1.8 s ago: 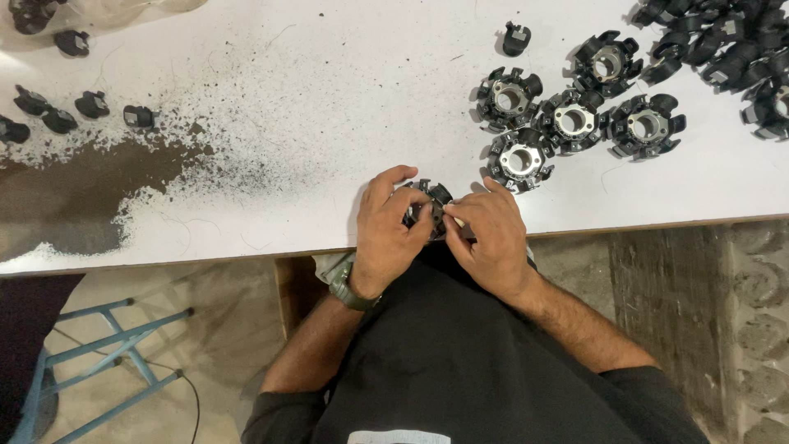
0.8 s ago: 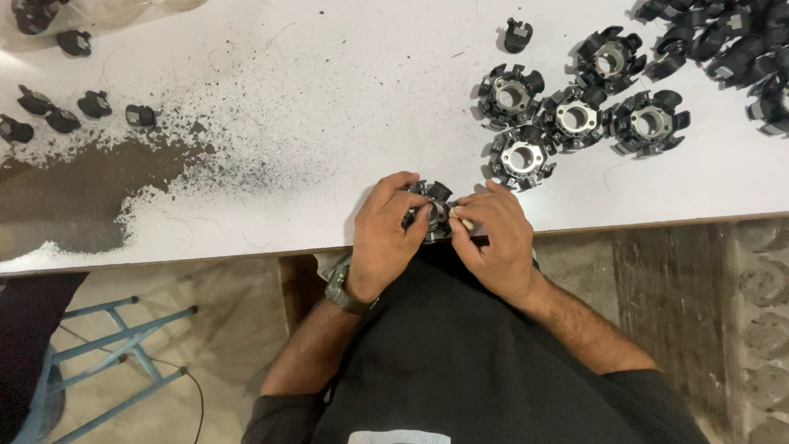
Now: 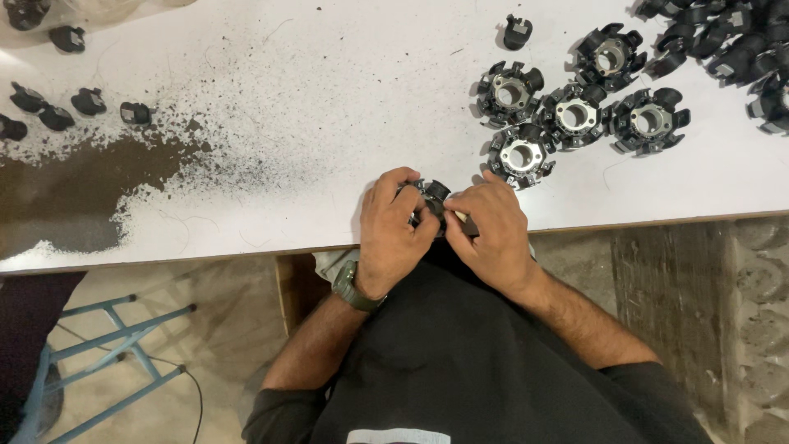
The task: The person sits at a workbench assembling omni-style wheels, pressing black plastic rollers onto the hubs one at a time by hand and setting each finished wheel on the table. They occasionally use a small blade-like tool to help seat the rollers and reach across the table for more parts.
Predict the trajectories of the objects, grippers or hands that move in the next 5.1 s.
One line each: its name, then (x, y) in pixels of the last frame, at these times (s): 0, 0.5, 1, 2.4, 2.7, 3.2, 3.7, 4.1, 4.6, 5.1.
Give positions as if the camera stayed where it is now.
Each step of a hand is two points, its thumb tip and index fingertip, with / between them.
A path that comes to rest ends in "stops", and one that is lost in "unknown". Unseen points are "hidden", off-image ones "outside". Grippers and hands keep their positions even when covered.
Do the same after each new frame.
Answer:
black wheel with metal hub: (424, 208) (422, 209) (426, 207) (427, 206) (429, 207) (427, 211) (426, 212) (425, 211) (479, 180) (524, 170)
black wheel with metal hub: (520, 154) (520, 154) (520, 154) (520, 154) (520, 154) (520, 154) (520, 154) (520, 154) (520, 154) (532, 179)
black wheel with metal hub: (650, 121) (650, 121) (650, 121) (650, 121) (650, 121) (650, 121) (650, 121) (650, 121) (650, 121) (664, 113)
small blade with taped handle: (459, 215) (443, 213) (467, 214) (465, 206) (464, 205) (455, 214) (450, 218) (521, 200) (605, 178) (605, 180)
left hand: (425, 211)/(419, 208) (418, 211)/(416, 208) (410, 212)/(401, 202) (413, 200)/(414, 192) (424, 202)/(425, 191) (416, 199)/(414, 190) (408, 209)/(409, 198) (411, 206)/(405, 193) (506, 210)/(485, 132) (539, 202)/(543, 122)
right hand: (450, 214)/(452, 205) (442, 218)/(441, 209) (456, 210)/(462, 201) (451, 205)/(456, 195) (452, 203)/(456, 194) (442, 214)/(444, 202) (440, 215)/(442, 205) (438, 212)/(438, 202) (601, 181)/(610, 180) (611, 141)/(649, 121)

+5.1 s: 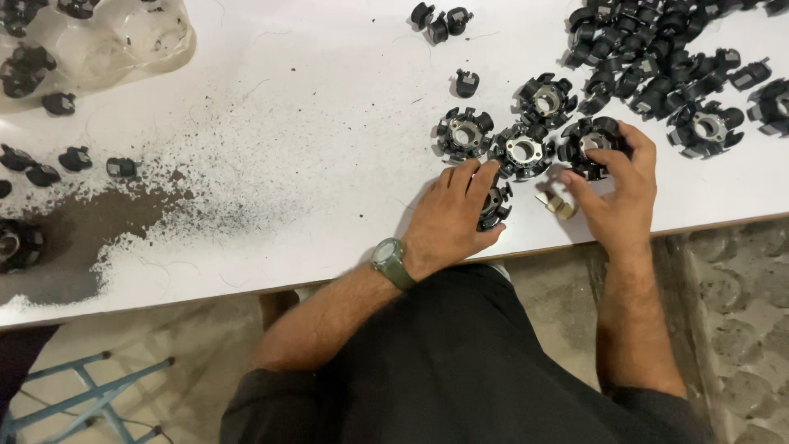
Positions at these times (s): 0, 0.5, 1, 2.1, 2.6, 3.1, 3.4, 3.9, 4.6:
black wheel with metal hub: (486, 201) (473, 122) (461, 104) (599, 83) stops
black wheel with metal hub: (464, 134) (464, 134) (459, 114) hidden hidden hidden hidden hidden hidden
black wheel with metal hub: (523, 150) (514, 157) (519, 169) hidden hidden hidden hidden hidden hidden
black wheel with metal hub: (594, 146) (523, 148) (530, 160) (687, 79) stops
small blade with taped handle: (556, 205) (556, 205) (556, 205) (556, 205) (553, 198) (581, 192) (550, 185) (513, 188) (521, 180)
cluster of black plastic rollers: (439, 22) (439, 22) (439, 22) (440, 14) outside hidden hidden hidden hidden
left hand: (501, 228)/(494, 158) (495, 156)/(476, 82) (492, 135)/(454, 61) (518, 87)/outside outside (374, 275)/(389, 230) (252, 190)/(246, 166) (371, 114)/(347, 59) outside
right hand: (557, 171)/(586, 152) (506, 178)/(520, 149) (519, 197)/(529, 165) (613, 109)/(653, 77) (546, 210)/(567, 190) (570, 195)/(585, 184) (547, 199)/(568, 167) (520, 196)/(521, 189) (527, 184)/(536, 184)

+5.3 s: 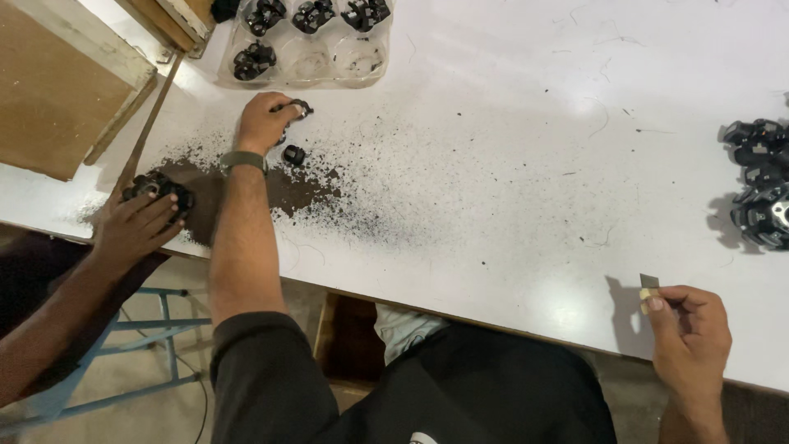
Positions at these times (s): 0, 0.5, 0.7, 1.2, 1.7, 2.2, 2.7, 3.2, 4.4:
small blade with taped handle: (648, 290) (612, 293) (602, 297) (592, 300) (542, 273) (537, 281) (545, 288) (537, 322) (520, 319)
black plastic roller: (293, 155) (376, 195) (411, 212) (505, 258) (498, 294) (515, 311) (519, 298) stops
bunch of black plastic rollers: (288, 115) (464, 209) (526, 235) (526, 226) stops
left hand: (312, 96)/(303, 87) (475, 218)/(473, 200) (538, 247)/(540, 219) (523, 262)/(499, 242) (505, 276)/(509, 272) (504, 319)/(524, 296) (503, 306)/(508, 296) (508, 306)/(506, 296) (501, 307)/(504, 304)
right hand: (655, 300)/(664, 297) (618, 304)/(627, 293) (606, 306)/(617, 298) (587, 312)/(600, 298) (525, 321)/(536, 288) (515, 317)/(531, 288) (516, 313)/(536, 297) (530, 326)/(543, 317) (519, 325)/(526, 325)

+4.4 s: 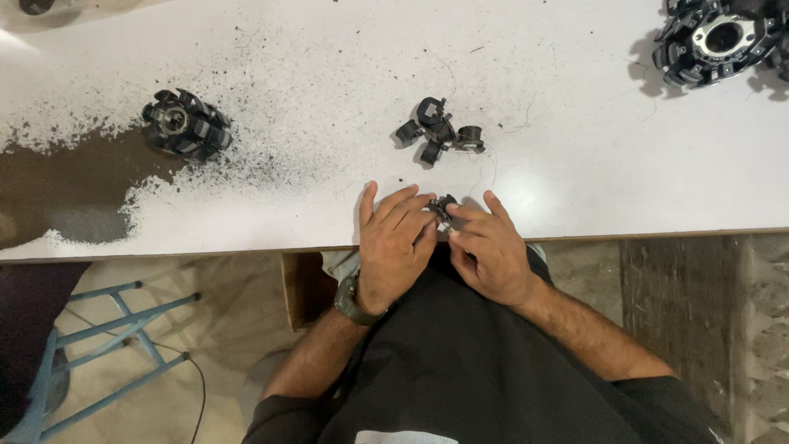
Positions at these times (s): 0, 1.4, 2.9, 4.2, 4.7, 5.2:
small blade with taped handle: (451, 231) (466, 189) (465, 236) (460, 186) (460, 187) (460, 235)
black plastic roller: (444, 208) (451, 210) (456, 215) (502, 161) stops
black plastic roller: (430, 153) (430, 153) (430, 153) (435, 208) stops
left hand: (431, 223)/(432, 219) (429, 223)/(432, 215) (440, 228)/(435, 222) (422, 221)/(426, 182) (424, 216)/(427, 208) (429, 217)/(426, 211)
right hand: (453, 236)/(457, 237) (448, 227)/(459, 202) (460, 238)/(464, 230) (444, 226)/(448, 198) (442, 223)/(455, 200) (452, 236)/(456, 225)

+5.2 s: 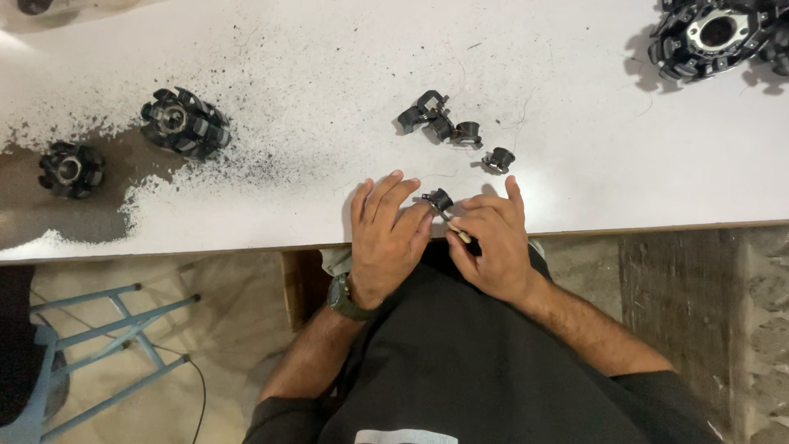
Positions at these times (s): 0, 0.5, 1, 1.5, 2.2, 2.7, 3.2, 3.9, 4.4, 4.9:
small blade with taped handle: (459, 231) (455, 227) (458, 228) (465, 205) (475, 173) (481, 177) (470, 190) (471, 195) (470, 230) (471, 242)
black plastic roller: (439, 201) (440, 199) (441, 200) (439, 203) (448, 169) (443, 201) (459, 215) stops
left hand: (428, 214)/(425, 207) (426, 217)/(424, 217) (425, 215)/(424, 211) (426, 220)/(427, 214) (442, 206)/(432, 183) (445, 218)/(449, 180) (443, 225)/(447, 215) (437, 216)/(436, 207) (439, 226)/(433, 222) (442, 229)/(438, 224)
right hand: (451, 232)/(455, 221) (450, 225)/(449, 217) (451, 225)/(453, 221) (449, 226)/(446, 224) (453, 213)/(466, 183) (466, 226)/(471, 190) (451, 231)/(463, 204) (451, 232)/(463, 209) (461, 241)/(466, 230) (463, 237)/(468, 231)

